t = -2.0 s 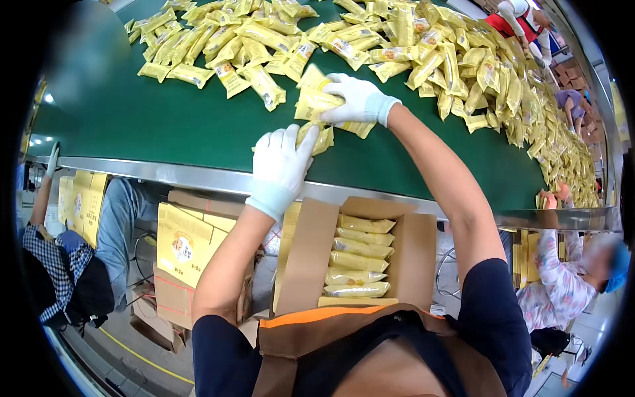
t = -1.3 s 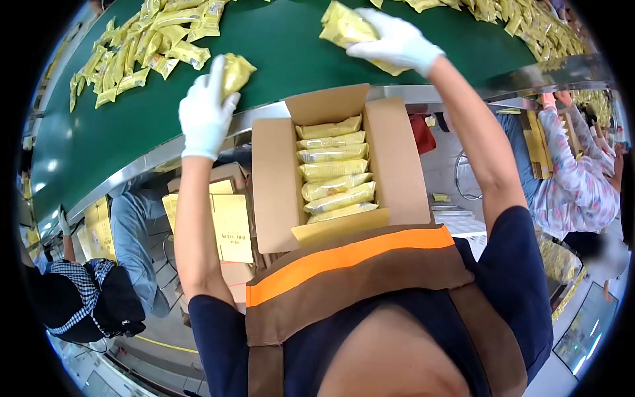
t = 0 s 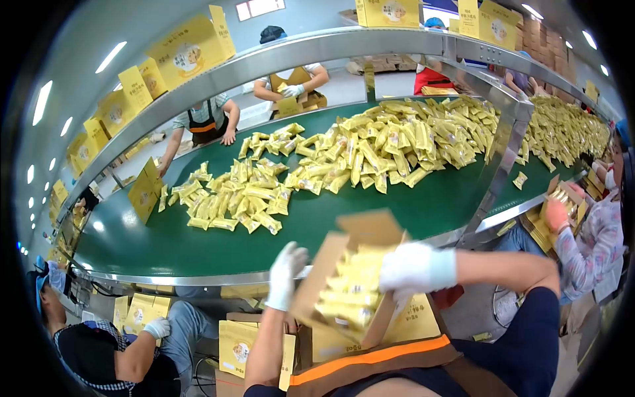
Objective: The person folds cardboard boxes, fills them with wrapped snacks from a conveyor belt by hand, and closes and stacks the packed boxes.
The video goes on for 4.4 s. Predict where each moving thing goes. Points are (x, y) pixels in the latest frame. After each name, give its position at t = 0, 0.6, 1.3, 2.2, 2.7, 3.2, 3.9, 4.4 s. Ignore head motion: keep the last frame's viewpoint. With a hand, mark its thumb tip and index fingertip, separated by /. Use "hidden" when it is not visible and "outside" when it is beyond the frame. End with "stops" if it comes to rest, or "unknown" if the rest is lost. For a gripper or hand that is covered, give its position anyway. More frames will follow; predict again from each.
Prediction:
yellow cardboard box: (352, 283) hidden hidden (334, 22) stops
yellow cardboard box: (402, 326) (402, 326) (385, 317) (353, 310) (364, 308) (366, 290) (390, 307) (372, 301)

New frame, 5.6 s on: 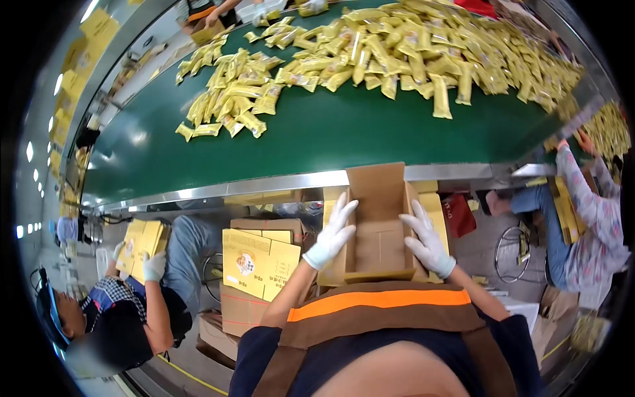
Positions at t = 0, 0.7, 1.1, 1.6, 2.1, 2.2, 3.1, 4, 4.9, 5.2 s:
yellow cardboard box: (379, 230) (393, 227) stops
bunch of yellow snack packets: hidden hidden hidden (319, 129) (344, 117) (345, 122) (361, 123) (362, 133) (377, 125) (376, 127)
bunch of yellow snack packets: hidden hidden hidden hidden (372, 132) (381, 152) (445, 129) (385, 115) (419, 107) (422, 123)
left hand: (353, 230)/(357, 204) (272, 116)/(264, 110) (322, 130)/(313, 117) (324, 133)/(316, 118) (354, 131)/(355, 105) (350, 138)/(353, 107) (362, 132)/(366, 103) (373, 140)/(365, 118) (376, 140)/(382, 108) (382, 144)/(378, 108)
right hand: (406, 243)/(403, 218) (407, 67)/(415, 61) (374, 60)/(379, 55) (409, 99)/(406, 84) (393, 139)/(397, 128) (401, 148)/(406, 137) (455, 117)/(457, 127) (387, 117)/(404, 107) (438, 117)/(432, 91) (435, 132)/(429, 106)

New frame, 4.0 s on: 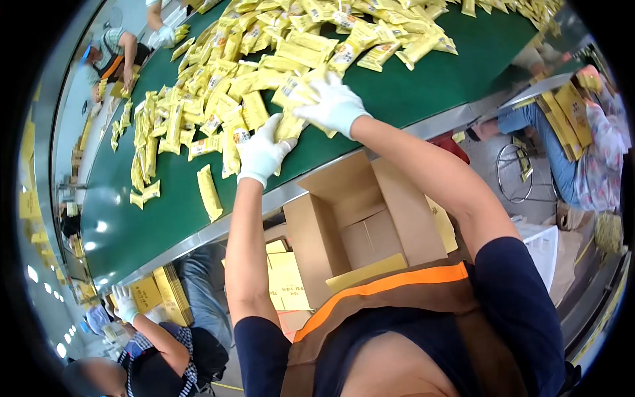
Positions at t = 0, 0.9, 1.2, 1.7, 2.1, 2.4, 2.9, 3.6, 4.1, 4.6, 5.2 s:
bunch of yellow snack packets: (286, 131) (299, 115) (298, 117) (268, 94) (310, 116) (309, 118) (372, 199) (376, 196) (381, 192) stops
bunch of yellow snack packets: (303, 99) (340, 72) (352, 88) (378, 112) (394, 97) (397, 109) (393, 166) (381, 245) (396, 230) stops
bunch of yellow snack packets: hidden hidden hidden hidden hidden hidden hidden hidden hidden (292, 113) (373, 104)
left hand: (294, 142)/(277, 118) (297, 140)/(291, 97) (306, 141)/(287, 99) (287, 93)/(244, 73) (321, 142)/(295, 94) (325, 144)/(289, 96) (369, 235)/(370, 159) (385, 205)/(391, 188) (243, 131)/(215, 129) (300, 133)/(282, 109) (372, 122)/(361, 85)
right hand: (296, 111)/(318, 83) (362, 81)/(345, 49) (366, 100)/(349, 68) (394, 130)/(385, 93) (409, 118)/(404, 75) (414, 130)/(398, 79) (378, 250)/(361, 237) (388, 262)/(379, 259) (306, 47)/(313, 26) (394, 95)/(381, 82) (416, 49)/(425, 39)

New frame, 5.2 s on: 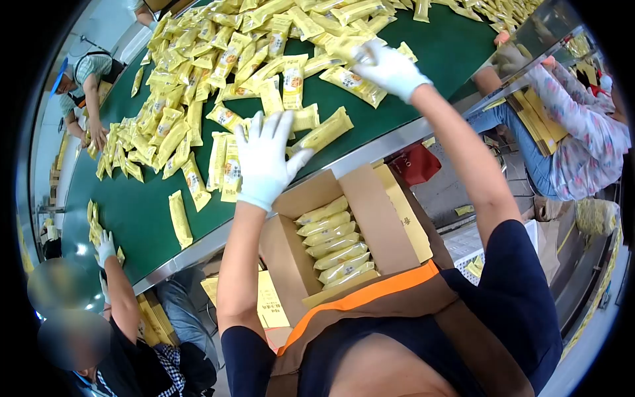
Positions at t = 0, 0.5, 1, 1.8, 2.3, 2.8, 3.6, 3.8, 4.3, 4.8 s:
bunch of yellow snack packets: (308, 137) (298, 148) (278, 137) (292, 155) (286, 107) (265, 135) (260, 148) (228, 172) (343, 208) (332, 221)
bunch of yellow snack packets: (352, 55) (342, 101) (373, 78) (367, 109) (357, 78) (380, 107) (364, 122) (336, 185) (335, 271) (346, 258)
left hand: (307, 157)/(293, 119) (280, 164)/(280, 138) (259, 157)/(259, 131) (292, 175)/(278, 148) (294, 121)/(276, 103) (279, 154)/(236, 125) (274, 165)/(228, 137) (249, 185)/(212, 148) (336, 242)/(346, 190) (328, 223)/(340, 191)
right hand: (356, 69)/(367, 55) (351, 111)/(362, 104) (391, 90)/(384, 66) (378, 123)/(371, 87) (359, 88)/(361, 63) (386, 126)/(382, 86) (375, 140)/(355, 89) (363, 201)/(324, 160) (352, 292)/(321, 265) (336, 221)/(322, 218)

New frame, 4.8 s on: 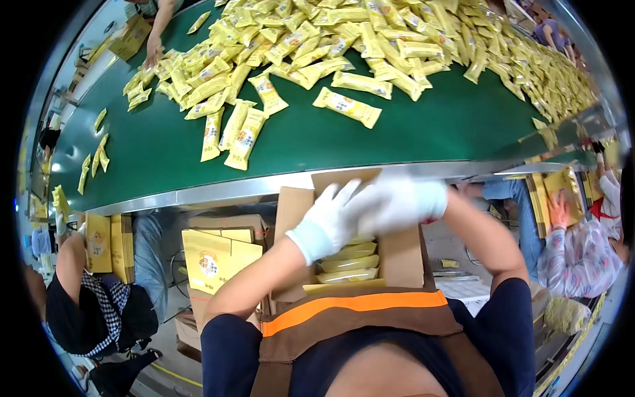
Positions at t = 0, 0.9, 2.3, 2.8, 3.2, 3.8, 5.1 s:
yellow cardboard box: (347, 240) (347, 240) (347, 240) (347, 240) (347, 240) (370, 254) hidden
bunch of yellow snack packets: (242, 133) (266, 131) (260, 150) (379, 206) (373, 215) (380, 224) hidden
bunch of yellow snack packets: (350, 101) (359, 108) (381, 136) (351, 260) (371, 264) (371, 264) hidden
left hand: (345, 223)/(368, 198) (266, 139)/(252, 125) (268, 173)/(260, 136) (365, 227)/(378, 188) (362, 243)/(376, 201) (390, 254)/(374, 205) (339, 231)/(324, 209)
right hand: (365, 222)/(350, 216) (361, 104)/(368, 99) (377, 174)/(360, 123) (369, 283)/(353, 258) (411, 239)/(404, 210) (413, 244)/(406, 240) unknown

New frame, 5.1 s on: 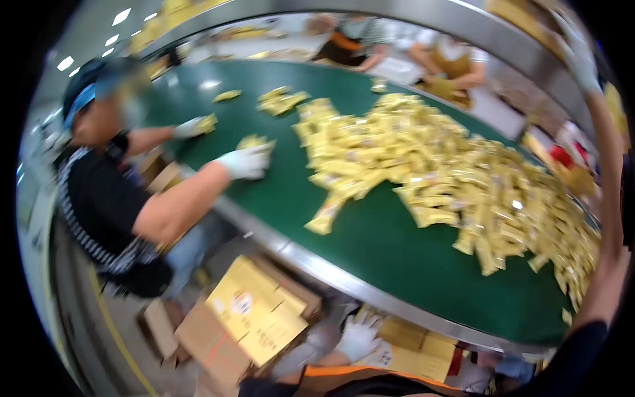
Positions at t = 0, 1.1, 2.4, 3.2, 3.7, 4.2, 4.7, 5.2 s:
yellow cardboard box: (412, 352) (391, 359) outside outside (426, 383) (459, 388) (446, 396) (448, 380)
left hand: (381, 342)/(379, 320) (368, 349)/(369, 330) (396, 385)/(405, 344) outside (454, 362)/(456, 341) (389, 390)/(397, 371) (432, 382)/(450, 361) (417, 368)/(435, 342)
right hand: (556, 40)/(550, 21) (449, 366)/(451, 357) (496, 390)/(490, 394) outside outside/(445, 385) outside outside (494, 360)/(504, 342)

